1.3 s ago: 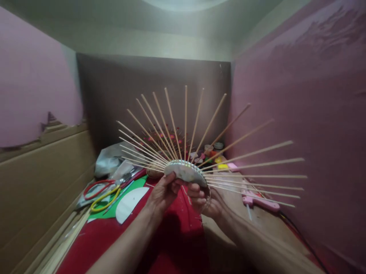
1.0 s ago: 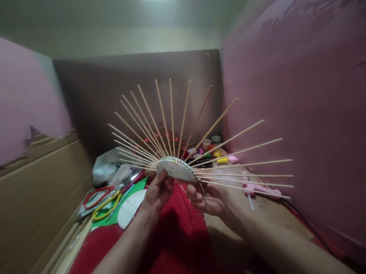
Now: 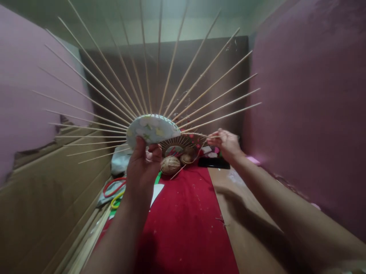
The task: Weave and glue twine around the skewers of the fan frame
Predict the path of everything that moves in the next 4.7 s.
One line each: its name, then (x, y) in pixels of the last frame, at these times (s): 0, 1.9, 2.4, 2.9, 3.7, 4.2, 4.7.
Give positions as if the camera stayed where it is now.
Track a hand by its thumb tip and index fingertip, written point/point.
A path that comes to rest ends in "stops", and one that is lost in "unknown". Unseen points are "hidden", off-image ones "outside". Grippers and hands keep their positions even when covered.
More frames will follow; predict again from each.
skewer fan frame with semicircular base: (153, 129) (160, 160) (176, 170) (182, 173) (184, 176) (180, 174) (182, 174)
pink hot glue gun: (315, 206) hidden hidden (238, 179) (236, 192) (238, 190) (240, 187)
strand of jute twine: (201, 143) (228, 219) stops
left hand: (141, 137)/(143, 133) (158, 164)/(154, 162) (170, 177)/(170, 174) (176, 180)/(175, 177) (180, 181)/(178, 178) (175, 178)/(174, 175) (177, 179)/(177, 177)

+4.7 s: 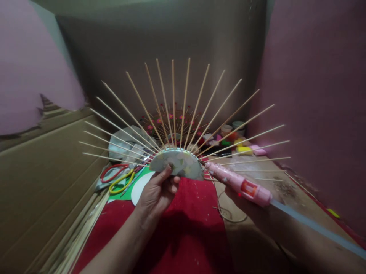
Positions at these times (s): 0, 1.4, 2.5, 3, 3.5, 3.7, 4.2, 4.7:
left hand: (171, 168)/(170, 165) (170, 166)/(167, 163) (162, 166)/(164, 160) (162, 166)/(165, 161) (162, 165)/(165, 159) (161, 165)/(165, 159) (160, 165)/(165, 157) (162, 164)/(165, 159)
right hand: (221, 181)/(211, 171) (233, 193)/(217, 169) (230, 197)/(215, 171) stops

